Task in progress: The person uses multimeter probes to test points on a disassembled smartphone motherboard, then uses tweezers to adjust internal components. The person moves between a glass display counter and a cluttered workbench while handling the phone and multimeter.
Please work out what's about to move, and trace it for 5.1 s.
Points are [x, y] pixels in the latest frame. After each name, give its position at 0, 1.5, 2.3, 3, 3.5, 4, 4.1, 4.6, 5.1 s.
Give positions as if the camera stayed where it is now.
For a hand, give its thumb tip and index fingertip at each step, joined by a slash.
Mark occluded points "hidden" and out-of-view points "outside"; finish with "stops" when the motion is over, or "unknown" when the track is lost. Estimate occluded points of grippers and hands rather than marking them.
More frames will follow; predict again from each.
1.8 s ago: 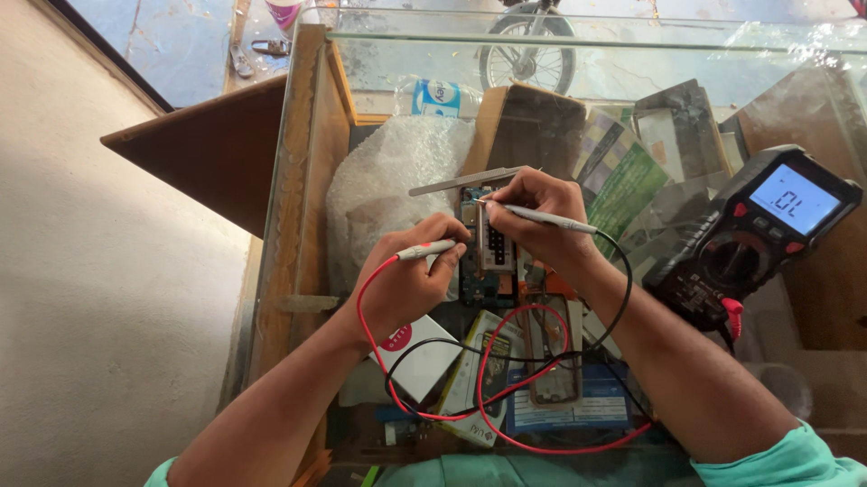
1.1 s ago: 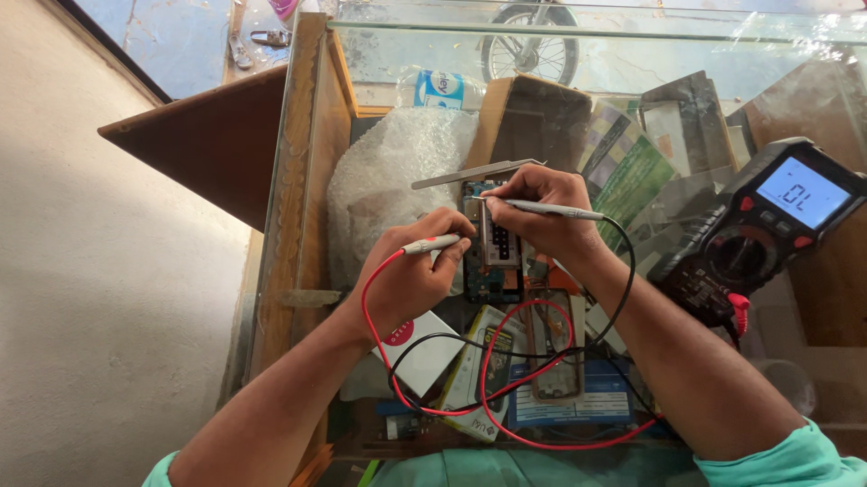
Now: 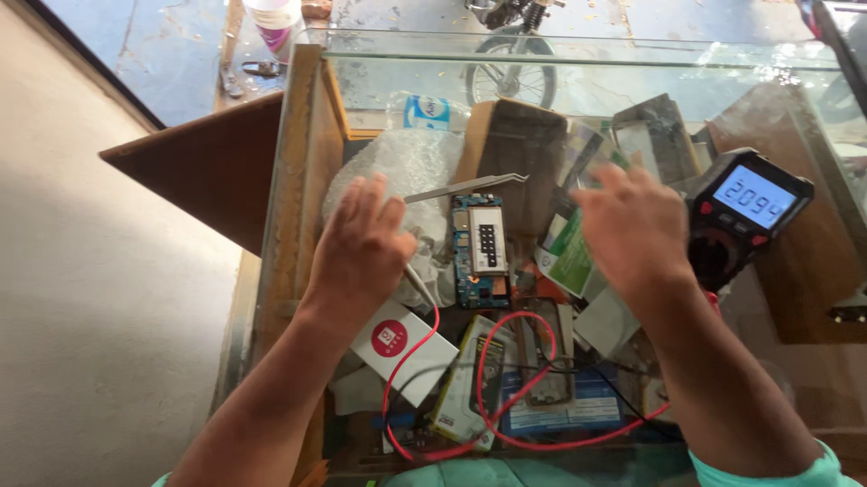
disassembled smartphone: [482, 252] [468, 259] [437, 225] [461, 267] [463, 264] [463, 258] [460, 256] [462, 215] [548, 168]
red-lead multimeter probe: [412, 276] [352, 261] stops
black-lead multimeter probe: [585, 173] [607, 234] stops
left hand: [395, 241]/[390, 247] [461, 294]/[454, 229] [469, 263]/[417, 229] [488, 302]/[456, 247] [483, 301]/[454, 243] [476, 291]/[451, 233] [476, 290]/[450, 234] [485, 235]/[443, 174] [554, 214]/[524, 135]
right hand: [586, 204]/[578, 200] [496, 290]/[472, 232] [480, 240]/[465, 209] [509, 267]/[491, 222] [503, 264]/[492, 227] [506, 259]/[489, 226] [509, 257]/[492, 222] [525, 206]/[497, 161] [601, 179]/[592, 125]

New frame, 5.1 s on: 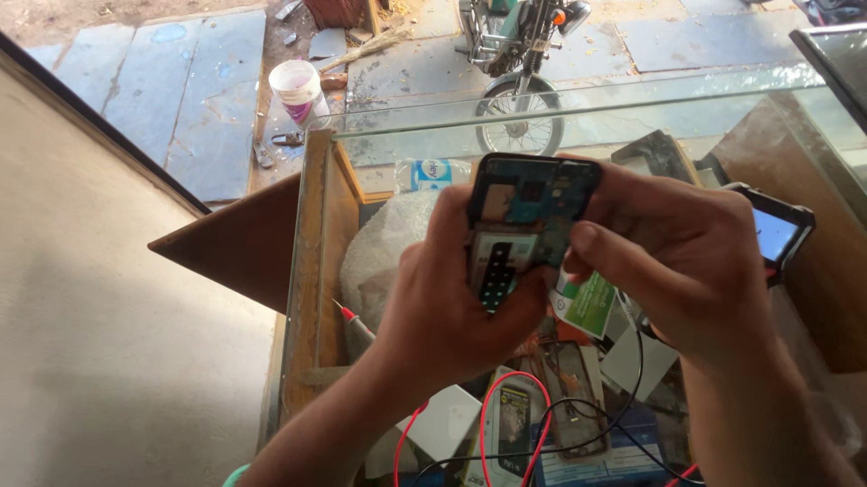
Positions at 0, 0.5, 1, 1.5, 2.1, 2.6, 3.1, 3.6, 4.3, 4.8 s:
disassembled smartphone: [520, 235] [522, 235] [524, 226] [518, 222] [509, 222] [502, 225] [436, 217] [476, 240] [467, 236] [468, 231]
curved metal tweezers: hidden hidden hidden hidden hidden hidden [547, 223] [645, 120] [552, 223] [553, 222]
left hand: [541, 271]/[504, 201] [540, 272]/[500, 214] [540, 259]/[503, 204] [531, 254]/[497, 204] [529, 247]/[503, 192] [527, 236]/[495, 193] [455, 204]/[430, 189] [496, 236]/[470, 218] [488, 226]/[452, 212] [491, 228]/[455, 211]
right hand: [586, 231]/[571, 181] [575, 217]/[562, 174] [574, 211]/[561, 179] [559, 207]/[553, 178] [553, 199]/[551, 173] [564, 174]/[544, 183] [545, 240]/[547, 217] [589, 138]/[588, 135] [503, 217]/[521, 217] [505, 215]/[524, 214]

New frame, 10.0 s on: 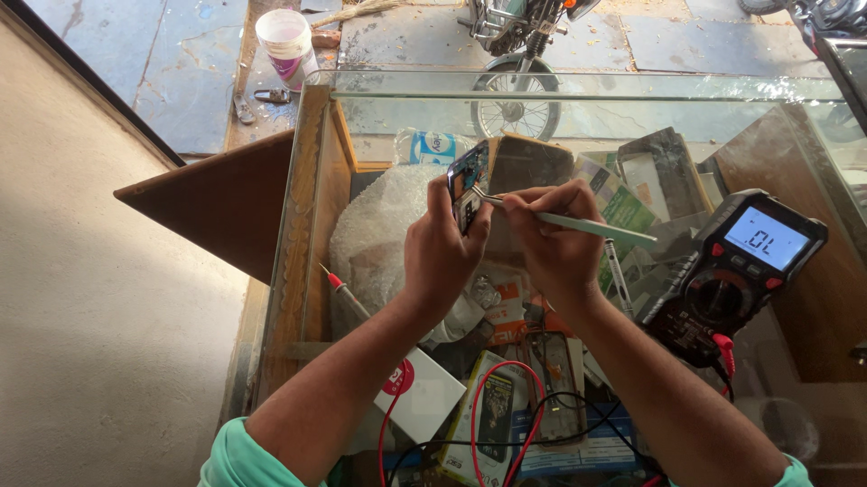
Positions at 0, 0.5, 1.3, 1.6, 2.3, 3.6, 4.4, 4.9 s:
disassembled smartphone: [469, 200] [454, 188] [468, 177] [454, 173] [460, 188] [456, 195] [462, 184] [503, 198]
curved metal tweezers: [566, 221] [536, 211] [527, 234] [547, 243] [543, 211] [551, 210] [552, 209] [583, 204]
left hand: [488, 209]/[456, 184] [476, 184]/[446, 163] [471, 184]/[499, 183] [451, 171]/[479, 162] [463, 186]/[467, 202] [425, 152]/[469, 171] [484, 200]/[479, 194] [474, 212]/[497, 172]
right hand: [515, 203]/[540, 202] [495, 219]/[518, 215] [477, 229]/[506, 244] [492, 231]/[524, 248] [496, 212]/[526, 209] [499, 218]/[535, 207] [503, 214]/[535, 205] [538, 186]/[561, 186]

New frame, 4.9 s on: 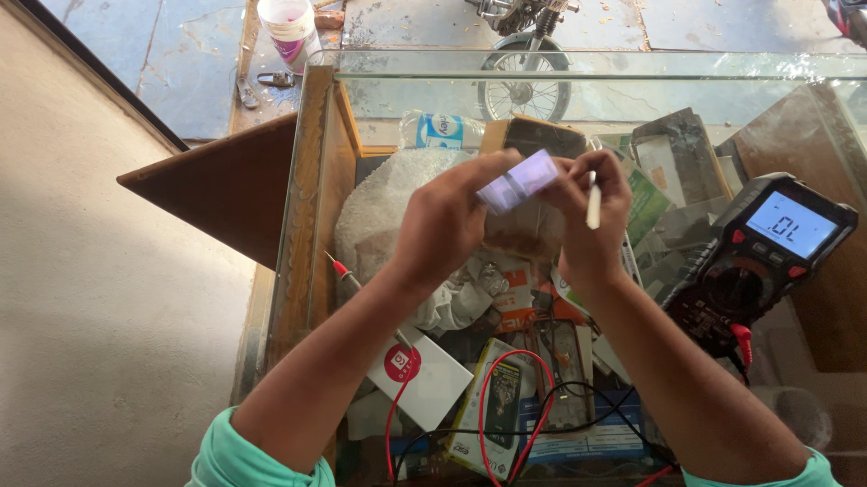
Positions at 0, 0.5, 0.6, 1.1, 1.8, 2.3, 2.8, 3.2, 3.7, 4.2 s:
disassembled smartphone: [512, 184] [490, 199] [490, 200] [463, 171] [485, 149] [499, 168] [494, 184] [485, 187] stops
curved metal tweezers: [595, 189] [605, 181] [605, 182] [558, 191] [558, 189] [601, 185] [591, 176] [574, 180] stops
left hand: [481, 199]/[505, 156] [499, 201]/[519, 172] [497, 199]/[515, 173] [483, 178]/[484, 157] [481, 176]/[481, 134] [506, 194]/[520, 161] [479, 203]/[500, 142] [475, 195]/[492, 136] stops
right hand: [548, 171]/[573, 171] [603, 147]/[585, 158] [603, 147]/[582, 163] [501, 200]/[536, 188] [508, 189]/[535, 184] [557, 167]/[583, 163] [542, 182]/[582, 173] [528, 200]/[562, 174] [537, 202]/[561, 173] [531, 188]/[561, 173]

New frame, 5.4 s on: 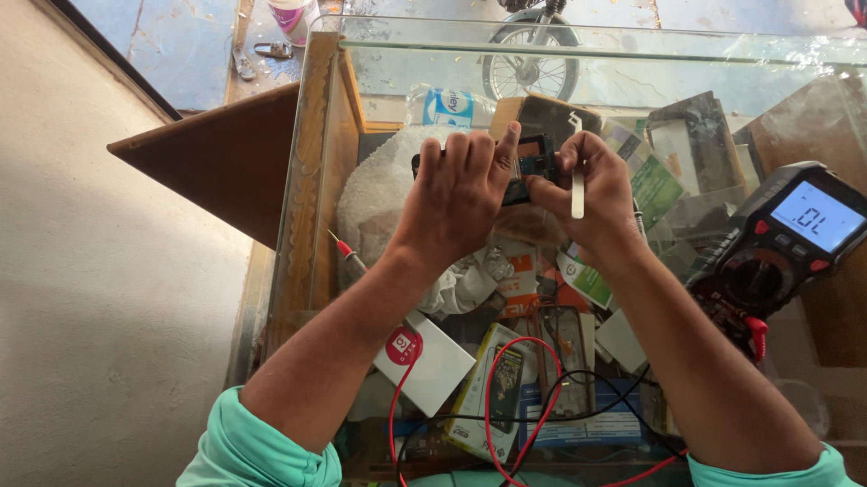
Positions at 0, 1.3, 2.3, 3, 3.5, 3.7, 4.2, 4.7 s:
curved metal tweezers: [577, 169] [581, 167] [580, 166] [628, 142] [624, 132] [617, 136] stops
right hand: [532, 180]/[567, 168] [535, 178]/[568, 168] [533, 179]/[565, 167] [648, 118]/[613, 97] [598, 122]/[588, 113] [585, 139]/[615, 106] [572, 144]/[627, 92] [567, 145]/[614, 103]

